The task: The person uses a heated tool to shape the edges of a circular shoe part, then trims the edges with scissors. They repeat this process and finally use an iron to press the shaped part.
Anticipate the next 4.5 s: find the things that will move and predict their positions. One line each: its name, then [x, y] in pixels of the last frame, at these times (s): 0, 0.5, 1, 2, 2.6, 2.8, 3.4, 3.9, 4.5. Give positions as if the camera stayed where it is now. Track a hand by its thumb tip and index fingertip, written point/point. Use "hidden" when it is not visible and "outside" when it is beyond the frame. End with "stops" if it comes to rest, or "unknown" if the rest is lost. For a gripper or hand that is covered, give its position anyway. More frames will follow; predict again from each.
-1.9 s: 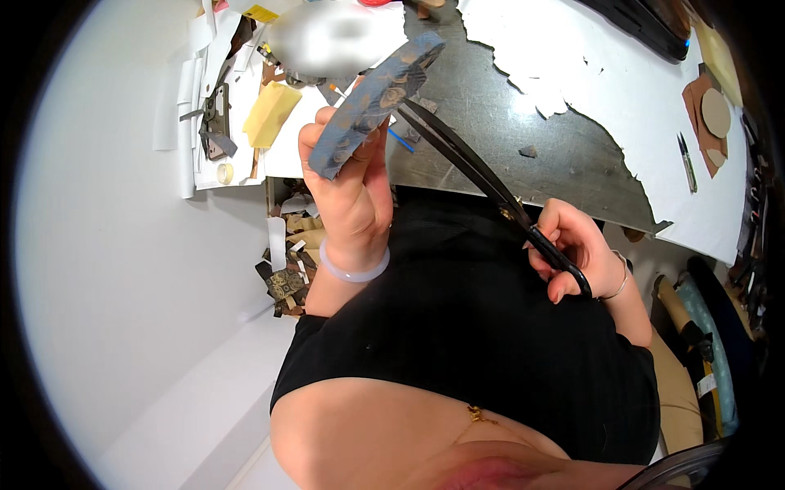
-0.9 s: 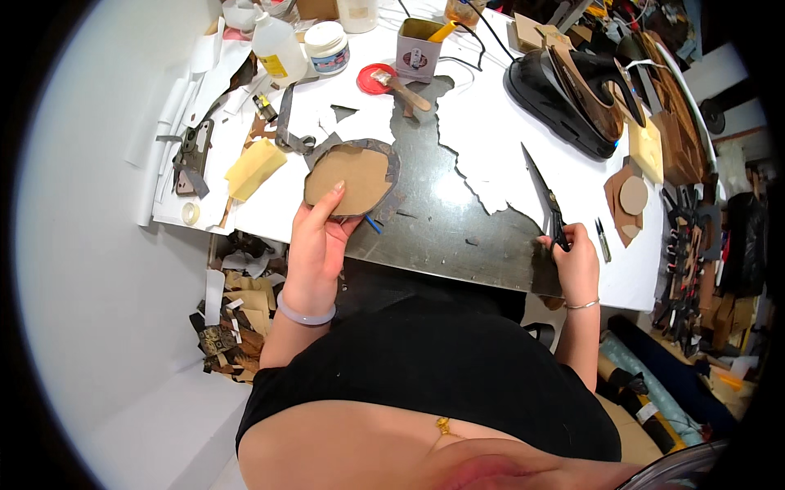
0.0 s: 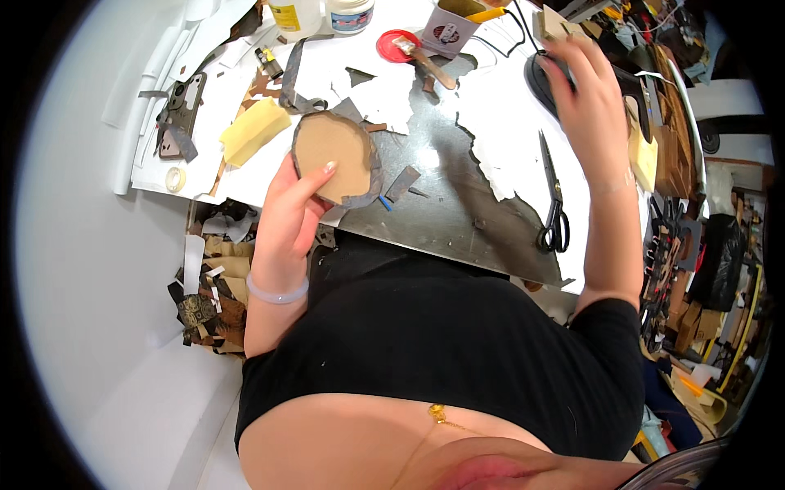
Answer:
round cardboard piece with blue patterned fabric edge: [336, 159] [285, 189] [248, 191] [248, 192] [228, 197] [240, 190] [240, 185] [235, 184] [255, 180]
small pointed iron with yellow handle: [481, 17] [476, 15] outside [331, 159] [353, 156] [353, 173] [363, 166] [353, 169] [366, 153]
left hand: [328, 161]/[331, 138] [281, 194]/[272, 169] [235, 203]/[241, 184] [222, 216]/[237, 193] [210, 217]/[222, 195] [218, 208]/[229, 186] [221, 198]/[229, 175] [229, 200]/[227, 189] [235, 198]/[247, 173]
right hand: [553, 64]/[557, 53] [489, 4]/outside [550, 11]/outside [364, 153]/[351, 146] [399, 158]/[377, 145] [404, 173]/[379, 158] [423, 159]/[394, 150] [423, 168]/[391, 159] [429, 158]/[403, 145]

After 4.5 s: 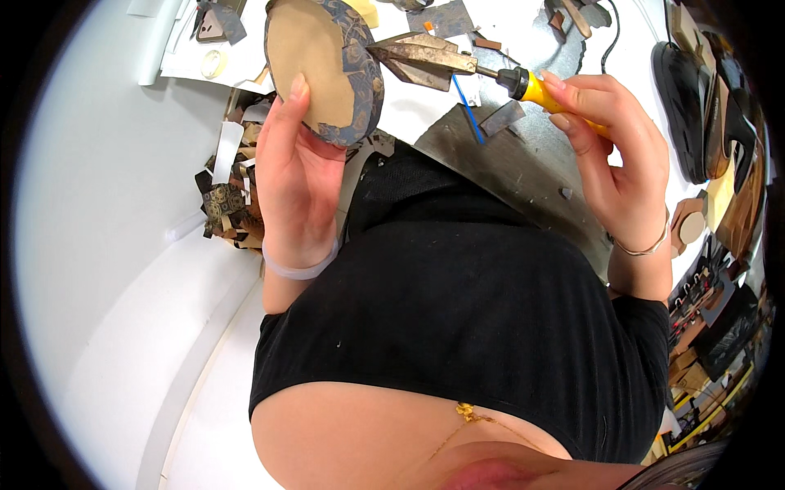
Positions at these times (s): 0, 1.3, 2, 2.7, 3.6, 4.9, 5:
round cardboard piece with blue patterned fabric edge: [324, 69] [321, 69] [342, 68] [327, 68] [334, 75] [352, 88] [351, 89]
small pointed iron with yellow handle: [493, 75] [479, 85] [514, 73] [508, 72] [488, 111] [521, 100] [515, 100]
left hand: [290, 89]/[313, 59] [307, 89]/[299, 65] [312, 89]/[331, 57] [306, 94]/[306, 62] [306, 89]/[319, 62] [330, 105]/[316, 64] [331, 108]/[309, 69]
right hand: [570, 113]/[551, 86] [561, 127]/[541, 106] [588, 117]/[572, 90] [584, 119]/[568, 92] [573, 140]/[549, 123] [592, 149]/[578, 120] [592, 150]/[574, 126]

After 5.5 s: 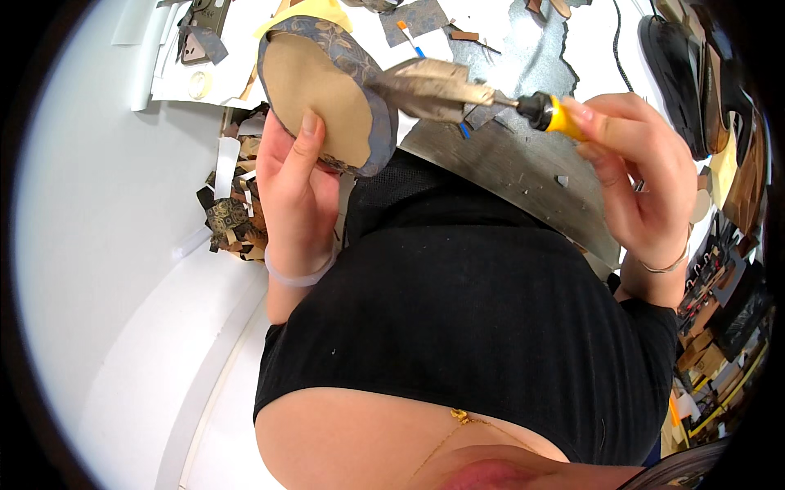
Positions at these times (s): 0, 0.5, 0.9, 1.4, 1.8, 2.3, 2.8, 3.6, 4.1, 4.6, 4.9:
round cardboard piece with blue patterned fabric edge: [326, 96] [356, 113] [366, 121] [345, 116] [349, 112] [356, 104] [347, 97] [321, 72] [341, 100] [347, 91] [359, 82]
small pointed iron with yellow handle: [509, 104] [532, 111] [538, 127] [526, 111] [495, 119] [549, 78] [509, 65] [454, 109] [544, 69] [540, 70] [537, 62]
left hand: [306, 114]/[311, 76] [327, 134]/[338, 84] [331, 137]/[346, 83] [324, 135]/[305, 91] [336, 133]/[311, 93] [361, 137]/[309, 85] [360, 132]/[315, 79] [333, 108]/[279, 68] [372, 112]/[306, 115] [390, 120]/[293, 88] [410, 123]/[282, 71]
right hand: [588, 137]/[571, 116] [612, 150]/[599, 124] [612, 156]/[601, 131] [610, 149]/[593, 126] [588, 154]/[566, 135] [620, 142]/[607, 104] [594, 135]/[582, 98] [547, 156]/[537, 127] [604, 155]/[619, 122] [589, 149]/[619, 122] [588, 141]/[624, 112]

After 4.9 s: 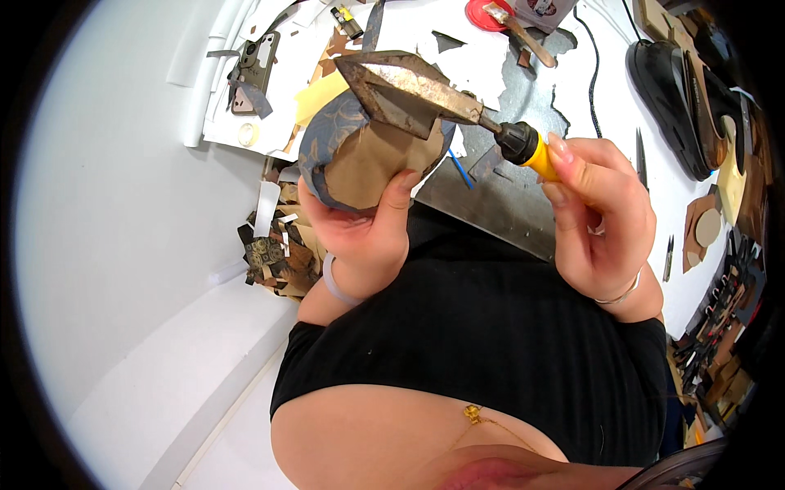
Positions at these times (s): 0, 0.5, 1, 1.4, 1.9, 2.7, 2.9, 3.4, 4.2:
round cardboard piece with blue patterned fabric edge: [372, 149] [371, 146] [356, 129] [377, 169] [388, 173] [405, 197] [404, 202] [406, 206] [362, 138]
small pointed iron with yellow handle: [488, 125] [476, 139] [496, 154] [535, 185] [563, 173] [553, 192] [552, 191] [526, 204] [554, 123]
left hand: [410, 179]/[317, 140] [413, 180]/[313, 139] [344, 156]/[311, 113] [340, 166]/[346, 116] [356, 181]/[348, 121] [377, 200]/[374, 140] [378, 202]/[376, 146] [386, 198]/[386, 153] [340, 146]/[354, 123]
right hand: [544, 179]/[550, 150] [541, 183]/[532, 157] [564, 188]/[553, 166] [596, 209]/[584, 192] [624, 206]/[609, 187] [614, 217]/[603, 197] [617, 219]/[605, 204] [604, 226]/[583, 216] [601, 170]/[594, 144]

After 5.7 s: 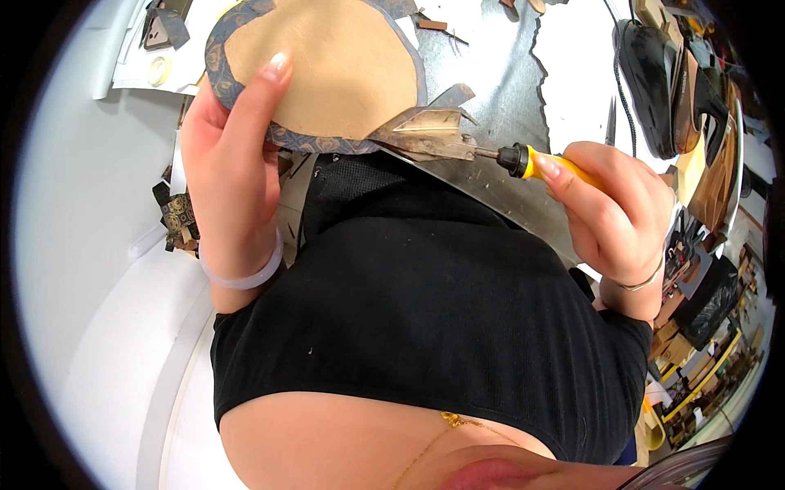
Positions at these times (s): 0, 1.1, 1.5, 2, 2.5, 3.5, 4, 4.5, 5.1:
round cardboard piece with blue patterned fabric edge: [315, 67] [326, 68] [286, 91] [290, 99] [295, 100] [299, 102] [298, 100] [258, 100] [284, 86]
small pointed iron with yellow handle: [488, 153] [496, 113] [436, 93] [373, 125] [364, 117] [255, 87] [251, 87] outside outside
left hand: [269, 60]/[276, 35] [284, 70]/[292, 46] [258, 99]/[267, 82] [269, 109]/[276, 107] [263, 111]/[279, 114] [299, 125]/[305, 115] [299, 120]/[308, 119] [264, 129]/[253, 107] [263, 94]/[260, 66]
right hand: [557, 179]/[550, 162] [571, 156]/[552, 131] [515, 128]/[487, 103] [451, 138]/[413, 120] [445, 122]/[395, 110] [311, 76]/[294, 60] [320, 70]/[301, 61] [532, 6]/outside unknown

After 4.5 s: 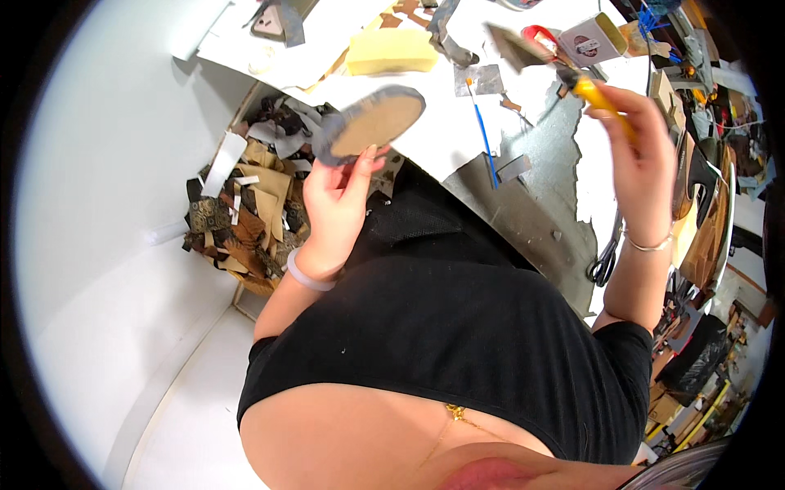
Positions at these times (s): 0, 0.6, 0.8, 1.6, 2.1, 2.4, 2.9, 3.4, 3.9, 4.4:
round cardboard piece with blue patterned fabric edge: [369, 125] [419, 122] [431, 123] [509, 136] [536, 148] [559, 200] [584, 233] [590, 240] [587, 246] [583, 231]
small pointed iron with yellow handle: [562, 71] [662, 68] [661, 60] [617, 42] hidden hidden hidden hidden hidden hidden
left hand: [369, 152]/[361, 130] [401, 121]/[407, 98] [416, 121]/[426, 101] [486, 149]/[494, 127] [507, 161]/[532, 140] [540, 197]/[566, 183] [572, 235]/[594, 228] [584, 248]/[608, 235] [572, 240]/[599, 239] [567, 229]/[586, 218]
right hand: [599, 114]/[599, 91] [686, 92]/[688, 82] [682, 76]/[685, 76] [622, 48]/[631, 47] [638, 48]/[642, 43] [597, 201]/[606, 169] [590, 246]/[605, 229] [587, 252]/[603, 240] [585, 251]/[612, 233] [592, 249]/[607, 236]

